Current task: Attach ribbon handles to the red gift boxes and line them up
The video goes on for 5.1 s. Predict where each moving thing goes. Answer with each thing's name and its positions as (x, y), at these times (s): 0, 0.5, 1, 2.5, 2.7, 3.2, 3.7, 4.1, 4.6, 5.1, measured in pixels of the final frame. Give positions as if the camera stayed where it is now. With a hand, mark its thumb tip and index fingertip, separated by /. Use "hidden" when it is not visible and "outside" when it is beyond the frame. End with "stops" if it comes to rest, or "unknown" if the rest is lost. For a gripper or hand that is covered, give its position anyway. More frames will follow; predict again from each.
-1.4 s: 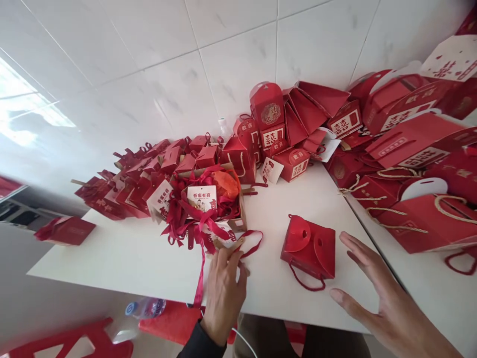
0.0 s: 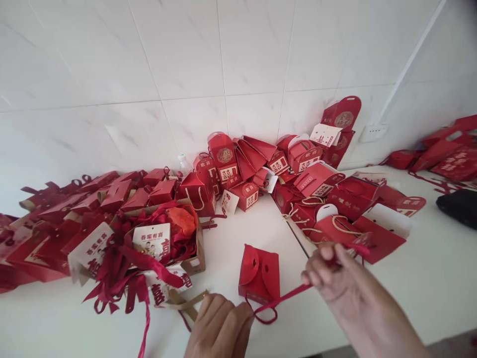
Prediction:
small red gift box with rounded flaps and cord handles: (259, 274) (260, 276) (262, 275) (265, 290) (263, 289) (262, 294) (262, 296) (264, 291) (265, 286) (265, 286)
crimson satin ribbon: (287, 295) (311, 352) (308, 337) (292, 329) (293, 333) (290, 339) (250, 278) (230, 272) (253, 276) (281, 285)
right hand: (336, 242)/(326, 264) (291, 258)/(294, 276) (272, 273)/(285, 293) (273, 274)/(264, 267) (268, 272)/(266, 278) (260, 274)/(258, 282) (255, 272)/(252, 276) (258, 288)/(259, 258) (295, 293)/(292, 285) (292, 294)/(292, 304)

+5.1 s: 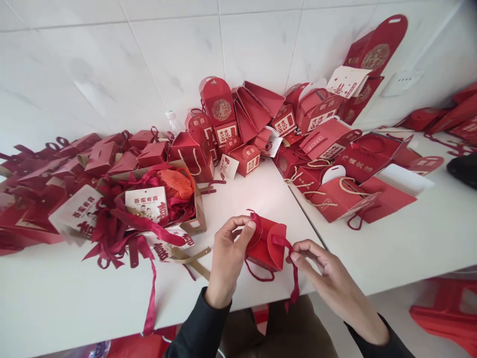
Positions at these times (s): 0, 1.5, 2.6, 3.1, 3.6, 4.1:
small red gift box with rounded flaps and cord handles: (266, 244) (278, 256) (282, 262) (284, 260) (282, 266) (283, 261)
crimson satin ribbon: (282, 242) (283, 242) (264, 259) (274, 256) (270, 257) (272, 261)
left hand: (253, 220)/(252, 224) (264, 240)/(265, 241) (277, 237)/(283, 245) (286, 247)/(290, 244) (284, 244)/(285, 249) (281, 252)/(279, 252)
right hand: (292, 249)/(290, 258) (286, 240)/(284, 248) (287, 234)/(274, 232) (301, 231)/(294, 220) (291, 238)/(278, 232) (294, 254)/(286, 247)

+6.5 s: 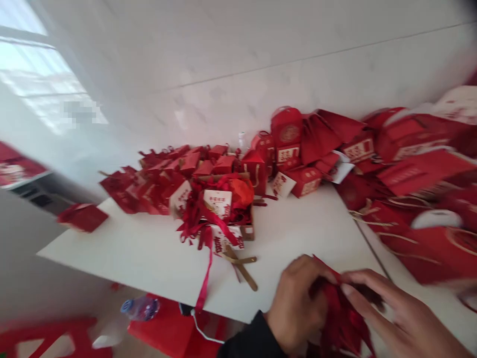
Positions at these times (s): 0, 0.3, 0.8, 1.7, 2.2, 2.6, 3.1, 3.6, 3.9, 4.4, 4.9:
small red gift box with rounded flaps and cord handles: (341, 314) (339, 297) (343, 299) (344, 300) (339, 297) (338, 294) stops
crimson satin ribbon: (335, 309) (334, 296) (334, 295) (336, 293) (335, 291) (337, 286) (339, 288) (338, 284) (336, 283) (336, 283) (340, 282)
left hand: (320, 290)/(339, 288) (317, 283)/(338, 280) (338, 284)/(346, 283) (334, 283)/(343, 284) (324, 282)/(336, 283) (324, 285)/(328, 288) (307, 275)/(303, 288) (283, 259)/(289, 266) (295, 263)/(293, 276) (311, 256)/(296, 257) (301, 268)/(313, 258)
right hand: (340, 284)/(338, 285) (347, 272)/(339, 277) (346, 279)/(344, 288) (350, 281)/(345, 284) (347, 290)/(354, 305) (370, 284)/(383, 315) (384, 289)/(415, 332) (402, 285)/(399, 300) (406, 283)/(402, 302) (373, 288)/(364, 287) (386, 290)/(374, 288)

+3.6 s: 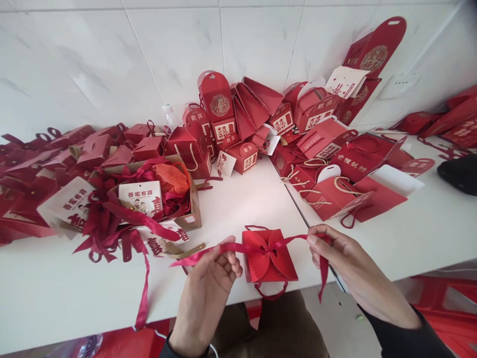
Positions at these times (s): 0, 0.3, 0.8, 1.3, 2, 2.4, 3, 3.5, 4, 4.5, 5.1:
crimson satin ribbon: (268, 249) (266, 248) (267, 248) (269, 247) (267, 247) (266, 244) (267, 238) (268, 235) (274, 239) (271, 239) (270, 239)
left hand: (221, 244)/(228, 248) (229, 246)/(232, 257) (243, 234)/(232, 238) (238, 246)/(247, 233) (241, 235)/(247, 242) (246, 226)/(260, 238) (260, 229)/(268, 245) (264, 232)/(266, 240) (274, 245)/(285, 248) (281, 241)/(277, 259) (271, 232)/(274, 245)
right hand: (308, 232)/(308, 243) (311, 230)/(310, 243) (292, 241)/(288, 241) (299, 241)/(292, 241) (296, 242)/(290, 241) (288, 240)/(283, 238) (276, 237)/(273, 239) (282, 233)/(277, 233) (283, 238)/(273, 241) (282, 236)/(272, 232) (281, 245)/(274, 248)

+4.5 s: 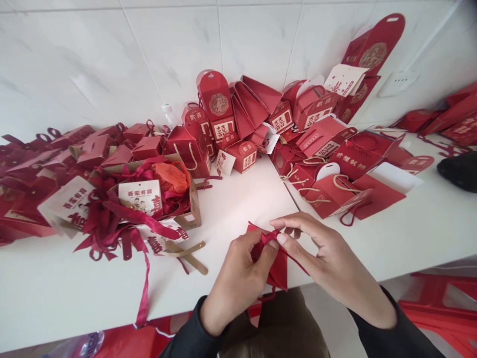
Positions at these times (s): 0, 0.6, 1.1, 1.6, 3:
left hand: (280, 238)/(276, 256) (269, 229)/(273, 243) (266, 246)/(264, 242) (260, 249)/(267, 237) (245, 259)/(250, 259)
right hand: (280, 233)/(271, 229) (280, 242)/(273, 245) (272, 247)/(261, 230) (272, 242)/(261, 231) (289, 231)/(287, 240)

